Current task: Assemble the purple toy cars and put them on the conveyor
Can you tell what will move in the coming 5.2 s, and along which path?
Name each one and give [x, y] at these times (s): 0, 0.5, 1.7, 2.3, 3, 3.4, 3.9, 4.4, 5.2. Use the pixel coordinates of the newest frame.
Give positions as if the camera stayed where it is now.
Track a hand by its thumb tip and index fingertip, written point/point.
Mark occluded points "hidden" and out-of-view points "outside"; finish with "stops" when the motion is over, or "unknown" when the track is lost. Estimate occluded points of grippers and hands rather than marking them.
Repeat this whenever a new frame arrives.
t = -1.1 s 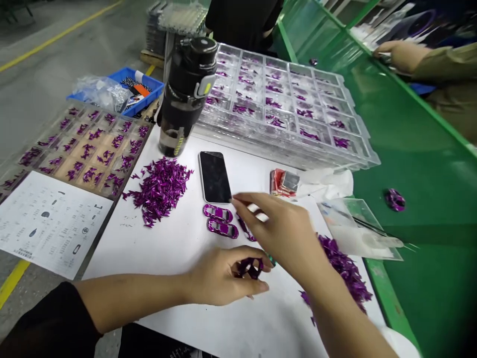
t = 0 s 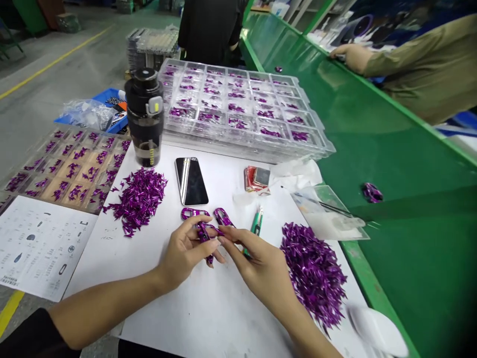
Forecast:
purple toy car body: [206, 239] [196, 237] [201, 241] [219, 280] [225, 302] [228, 287] [222, 284] [210, 264] [210, 271]
thin metal needle tool: [358, 219] [358, 219] [358, 219] [358, 219] [358, 219] [358, 219] [358, 220] [290, 266] [258, 259]
small purple plastic part: [219, 232] [231, 235] hidden hidden hidden hidden hidden hidden hidden
left hand: [221, 240]/[212, 221] [227, 251]/[216, 225] [226, 263]/[208, 207] [223, 291]/[247, 268] [236, 310]/[243, 272] [237, 303]/[244, 277] [223, 290]/[240, 291] [212, 272]/[221, 265] [225, 275]/[221, 268]
right hand: [223, 239]/[217, 231] [231, 243]/[223, 232] [217, 249]/[208, 231] [232, 296]/[233, 282] [221, 303]/[233, 292] [324, 244]/[326, 239] [350, 212]/[358, 208] [346, 259]/[339, 241] [274, 254]/[283, 248]

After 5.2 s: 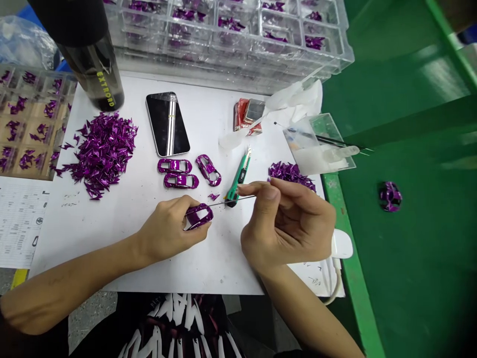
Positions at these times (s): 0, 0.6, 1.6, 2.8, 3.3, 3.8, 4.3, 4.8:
white glue bottle: [233, 138] [233, 138] [233, 138] [233, 138] [233, 138] [245, 178] [274, 265] [272, 253]
purple toy car body: [198, 217] [197, 215] [197, 209] outside hidden hidden hidden hidden
purple toy car body: [389, 196] [389, 196] [389, 196] [467, 246] [218, 243] [186, 213] [184, 197] [180, 195]
thin metal needle tool: [242, 199] [258, 198] [354, 141] stops
left hand: [207, 220]/[202, 214] [207, 220]/[203, 212] [214, 223]/[211, 199] unknown
right hand: [263, 189]/[276, 180] [304, 186]/[327, 176] [341, 195]/[309, 186] [417, 247]/[428, 252] [259, 192]/[258, 209] unknown

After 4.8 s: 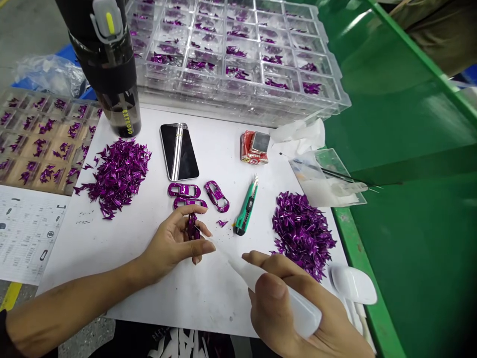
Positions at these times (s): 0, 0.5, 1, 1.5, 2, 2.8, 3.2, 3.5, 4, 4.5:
white glue bottle: [283, 296] [342, 247] [235, 171] stops
purple toy car body: [193, 228] [192, 226] [193, 242] [197, 247] [185, 230] [189, 231] [189, 234] [197, 236] [227, 255] outside
small purple plastic part: hidden hidden hidden [284, 229] [220, 208] [196, 215] hidden hidden hidden hidden
left hand: [216, 245]/[204, 211] [212, 240]/[204, 211] [211, 234]/[205, 214] [216, 242]/[209, 218] [208, 229]/[191, 202] [193, 211]/[195, 209] [192, 211]/[194, 210] [199, 219]/[202, 218] [228, 297]/[235, 228] outside
right hand: [249, 270]/[260, 300] [351, 203]/[309, 201] [272, 197]/[269, 195] [290, 229]/[287, 229] [230, 216]/[220, 207] [204, 233]/[193, 218] [185, 234]/[186, 216] [189, 227]/[191, 223] [209, 256]/[222, 242] outside/[191, 344]

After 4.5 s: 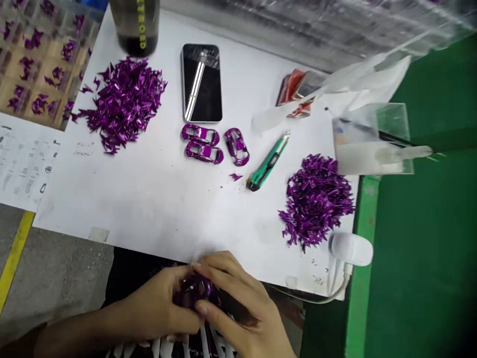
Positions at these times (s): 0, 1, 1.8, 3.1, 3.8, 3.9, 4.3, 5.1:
white glue bottle: [270, 118] [270, 118] [270, 118] [312, 247] [319, 240] [321, 238] [299, 188] [266, 117]
purple toy car body: [198, 291] [188, 273] [203, 291] [215, 171] [215, 169] [216, 170] [212, 171] [212, 180]
left hand: [206, 326]/[213, 297] [198, 298]/[202, 290] [223, 333]/[214, 262] [253, 186]/[227, 153] [252, 181]/[229, 154] [250, 182]/[229, 155] [248, 184]/[227, 154] [241, 179]/[225, 164]
right hand: [204, 296]/[194, 269] [180, 204]/[184, 214] [279, 228]/[247, 228] [295, 210]/[314, 248] unknown

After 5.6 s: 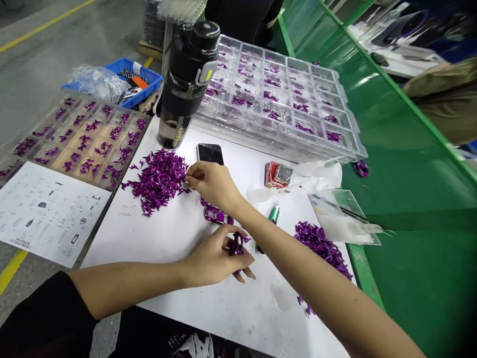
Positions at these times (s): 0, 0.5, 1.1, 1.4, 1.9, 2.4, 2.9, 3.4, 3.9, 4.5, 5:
purple toy car body: [237, 249] [240, 241] [322, 252] [306, 245] [294, 245] [299, 254] [293, 272] [283, 262] [270, 251] [263, 254] [278, 261]
thin metal needle tool: [375, 228] [375, 228] [375, 228] [375, 228] [375, 228] [375, 228] [375, 228] [294, 244] [258, 244] [263, 245] outside
small purple plastic part: [186, 177] [270, 215] [252, 237] [266, 235] [243, 239] hidden hidden hidden hidden hidden hidden
left hand: [259, 262]/[246, 239] [260, 245]/[239, 225] [262, 243]/[245, 221] [254, 245]/[236, 220] [253, 252]/[241, 229] [252, 260]/[254, 216] [248, 263]/[251, 247] [232, 252]/[247, 243] [232, 252]/[245, 241] [245, 260]/[243, 249] [248, 263]/[252, 250]
right hand: [190, 178]/[186, 179] [270, 215]/[270, 212] [258, 244]/[248, 231] [264, 242]/[261, 231] [245, 246]/[244, 239] [248, 249]/[242, 229] [425, 231]/[423, 223] [363, 250]/[387, 239] [281, 241]/[286, 230] [283, 247]/[308, 239] outside

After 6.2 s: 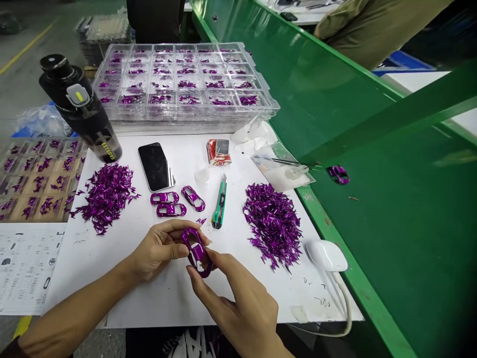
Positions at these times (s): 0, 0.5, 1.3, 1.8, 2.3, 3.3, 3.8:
white glue bottle: [203, 176] [203, 176] [203, 176] [203, 176] [256, 195] [243, 268] [254, 273]
purple toy car body: [197, 252] [251, 257] outside hidden hidden hidden hidden
purple toy car body: [338, 174] [338, 174] [378, 179] [183, 244] [179, 233] [175, 227] [175, 226]
left hand: [191, 250]/[199, 227] [186, 276]/[204, 216] [205, 244]/[210, 236] [187, 223]/[189, 211] [192, 231]/[187, 208] [191, 236]/[184, 208] [191, 237]/[183, 209]
right hand: [197, 264]/[203, 253] [248, 264]/[259, 247] [355, 181]/[366, 185] [207, 185]/[217, 194] [228, 170]/[222, 183] [208, 246]/[208, 266] [213, 253]/[232, 276]

